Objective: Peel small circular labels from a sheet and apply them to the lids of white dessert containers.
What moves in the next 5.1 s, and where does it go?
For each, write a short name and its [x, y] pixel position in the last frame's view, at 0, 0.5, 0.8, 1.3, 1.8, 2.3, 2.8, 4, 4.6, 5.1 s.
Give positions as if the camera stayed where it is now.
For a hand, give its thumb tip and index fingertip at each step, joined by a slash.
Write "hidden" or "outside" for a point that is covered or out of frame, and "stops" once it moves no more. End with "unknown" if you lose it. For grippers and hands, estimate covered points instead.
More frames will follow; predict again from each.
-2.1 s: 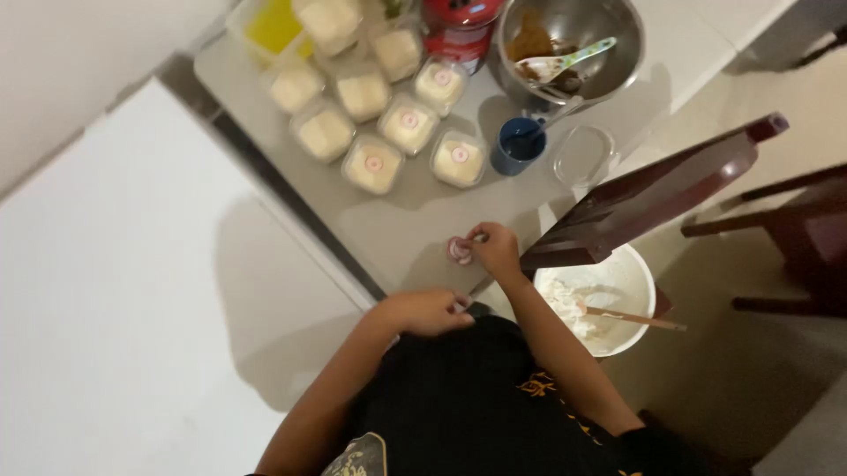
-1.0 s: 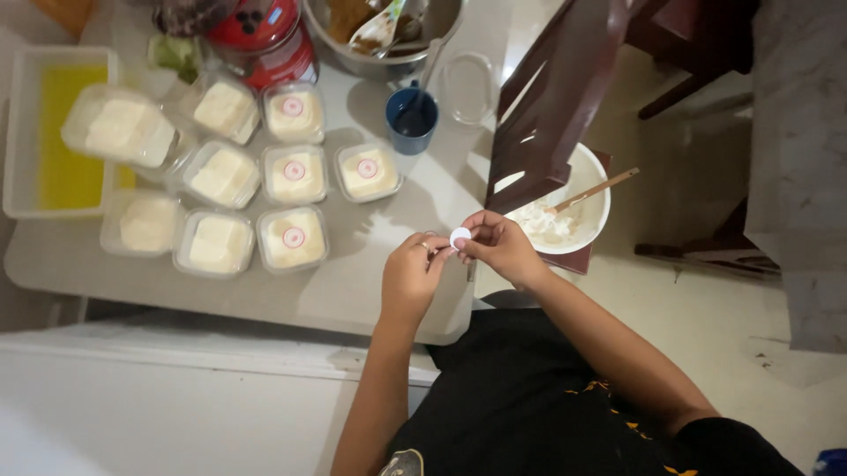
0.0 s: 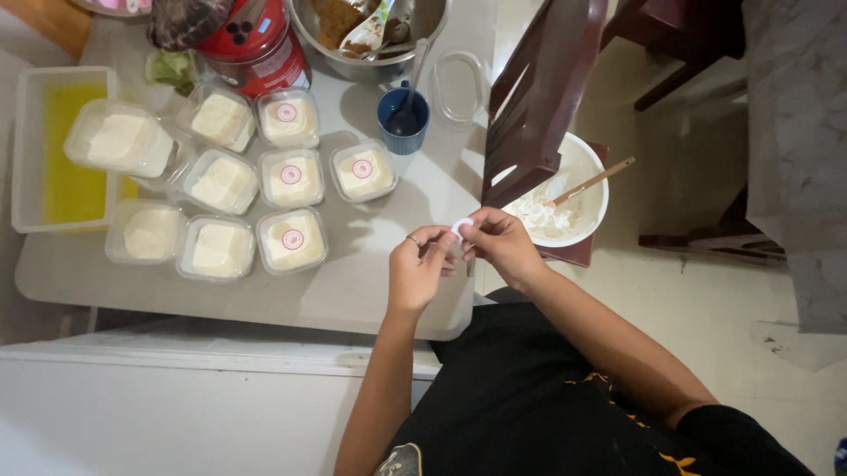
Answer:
round white and pink label: [462, 227] [460, 224] [460, 224] [460, 226] [461, 238] [469, 263] [478, 266] [471, 243] [465, 239] [499, 244]
left hand: [448, 236]/[448, 233] [453, 238]/[451, 237] [452, 237]/[450, 234] [453, 239]/[450, 236] [449, 246]/[450, 242] [463, 257]/[454, 247] [473, 270]/[460, 257] [476, 265]/[466, 247] [442, 243]/[446, 242] [469, 246]/[474, 241]
right hand: [465, 229]/[465, 231] [463, 223]/[466, 227] [461, 226]/[462, 228] [461, 233]/[462, 230] [463, 236]/[462, 236] [471, 259]/[449, 254] [475, 263]/[453, 258] [472, 258]/[470, 245] [480, 240]/[488, 234] [518, 250]/[522, 240]

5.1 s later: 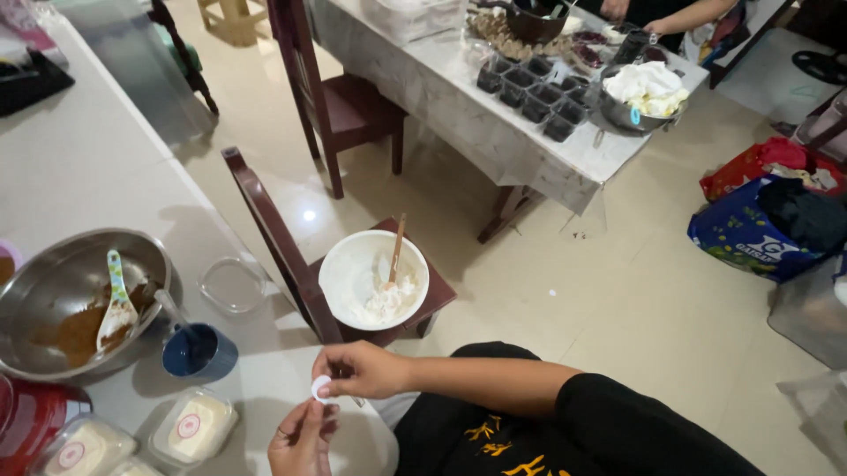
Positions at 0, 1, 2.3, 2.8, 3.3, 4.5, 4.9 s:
round white and pink label: [322, 389] [356, 382] [308, 382] [309, 383] [308, 388] [309, 389] [304, 398]
left hand: [312, 406]/[314, 397] [351, 393]/[350, 392] [302, 394]/[307, 386] [301, 392]/[306, 386] [304, 394]/[305, 389] [306, 398]/[307, 393] [300, 407]/[297, 406]
right hand: [321, 392]/[322, 379] [358, 388]/[358, 381] [318, 382]/[309, 379] [317, 385]/[307, 380] [320, 388]/[308, 384] [322, 391]/[312, 386] [315, 397]/[307, 391]

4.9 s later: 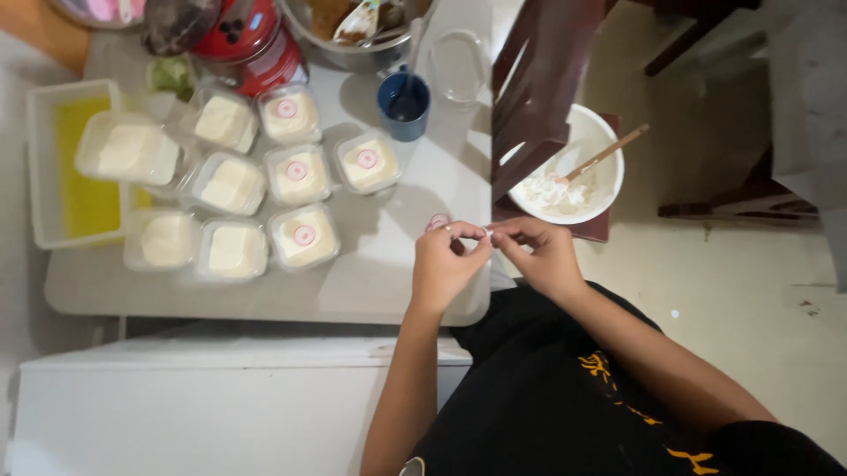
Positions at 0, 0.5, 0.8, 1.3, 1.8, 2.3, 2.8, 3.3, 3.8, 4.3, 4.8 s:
round white and pink label: [488, 234] [244, 253] [192, 270] [193, 279] [194, 276] [275, 243] [302, 247] [324, 258] [342, 239] [354, 260] [329, 274]
clear lidded dessert container: [303, 237] [303, 237] [303, 237] [297, 243] [360, 220] [366, 210] stops
clear lidded dessert container: [232, 250] [232, 250] [232, 250] [232, 250] [232, 250] [232, 250] [232, 250] [232, 250] [215, 258] [291, 271] [329, 272]
left hand: [485, 239]/[481, 235] [266, 267]/[262, 267] [199, 283]/[204, 280] [201, 290]/[212, 284] [200, 285]/[210, 280] [262, 257]/[265, 260] [293, 259]/[291, 254] [298, 266]/[287, 261] [209, 271]/[181, 286] [267, 283]/[242, 263] [306, 285]/[292, 263]
right hand: [495, 240]/[490, 230] [422, 185]/[426, 180] [387, 177]/[395, 150] [307, 293]/[271, 250] [394, 246]/[354, 220] [392, 236]/[358, 196] [343, 203]/[347, 229] [335, 257]/[347, 263] [372, 244]/[361, 247] [367, 256]/[371, 258] [337, 273]/[341, 264]

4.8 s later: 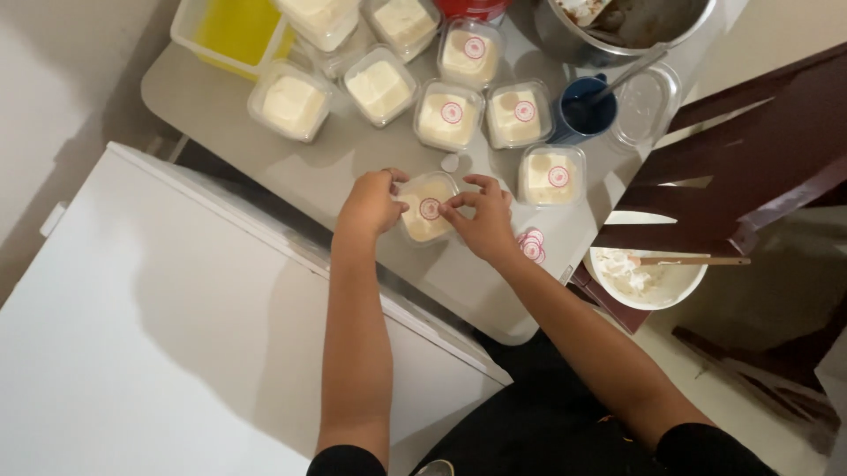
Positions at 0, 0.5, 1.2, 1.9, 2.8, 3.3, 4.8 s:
round white and pink label: [430, 209] [430, 207] [431, 206] [474, 197] [495, 183] [508, 175] [508, 175]
clear lidded dessert container: [427, 208] [428, 207] [433, 206] [471, 198] [495, 175] [508, 175] [508, 175]
clear lidded dessert container: [379, 86] [379, 86] [379, 86] [379, 86] [379, 86] [377, 134] [449, 195]
left hand: [404, 206]/[402, 180] [404, 209]/[401, 181] [434, 214]/[407, 181] [405, 197]/[392, 170] [408, 199]/[386, 179] [357, 163]/[331, 144] [513, 206]/[517, 192]
right hand: [439, 212]/[446, 206] [440, 212]/[448, 211] [436, 210]/[469, 218] [476, 198]/[496, 191] [482, 185]/[492, 146] [379, 201]/[375, 145] [538, 262]/[542, 253]

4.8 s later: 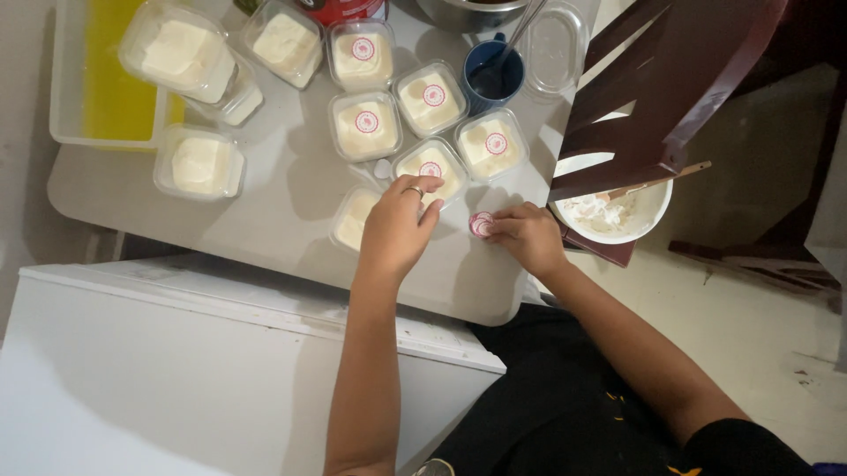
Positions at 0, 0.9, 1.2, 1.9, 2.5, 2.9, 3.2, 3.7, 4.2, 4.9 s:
round white and pink label: [482, 223] [499, 210] [492, 206] [491, 202] [507, 197] [517, 190] [516, 191] [516, 190] [514, 195] [517, 188]
left hand: [438, 204]/[438, 187] [494, 211]/[495, 197] [484, 206]/[483, 193] [474, 207]/[469, 173] [493, 197]/[475, 167] [502, 190]/[500, 184] [505, 196]/[506, 194] [504, 201]/[502, 193] [503, 201]/[501, 199] [501, 197]/[504, 191]
right hand: [492, 239]/[493, 230] [498, 210]/[495, 204] [491, 205]/[486, 200] [493, 207]/[500, 197] [508, 200]/[506, 193] [518, 193]/[517, 184] [519, 191]/[519, 181] [513, 197]/[517, 182] [510, 199]/[513, 185] [518, 190]/[516, 178]

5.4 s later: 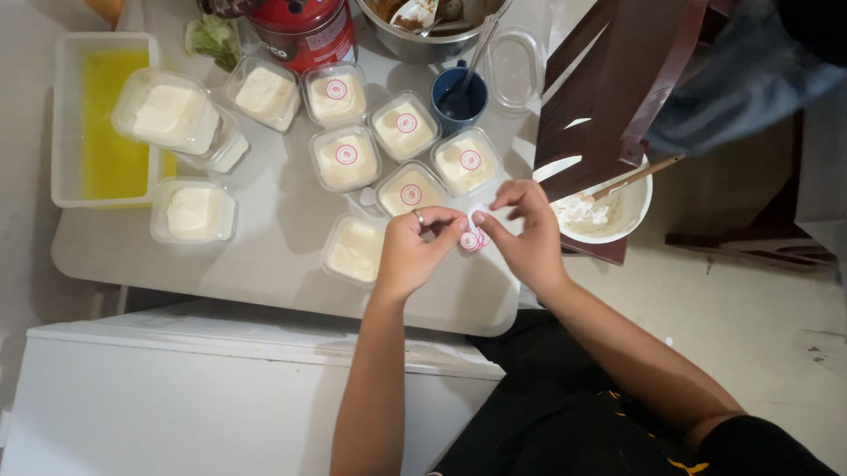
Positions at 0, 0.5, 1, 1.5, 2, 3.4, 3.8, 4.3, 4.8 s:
round white and pink label: [476, 218] [460, 210] [461, 206] [457, 213] [406, 189] [359, 253] [358, 259] [355, 265] hidden
left hand: [466, 227]/[467, 221] [454, 216]/[457, 212] [453, 216]/[456, 212] [451, 217]/[453, 210] [403, 202]/[399, 200] [266, 228]/[227, 221] [278, 223]/[242, 215] [285, 228]/[255, 220] [251, 222]/[241, 216]
right hand: [475, 223]/[488, 205] [464, 222]/[468, 211] [464, 223]/[466, 211] [464, 217]/[469, 212] [487, 205]/[488, 203] [363, 251]/[372, 247] [359, 257]/[369, 250] [356, 267]/[362, 215] [351, 331]/[338, 257]

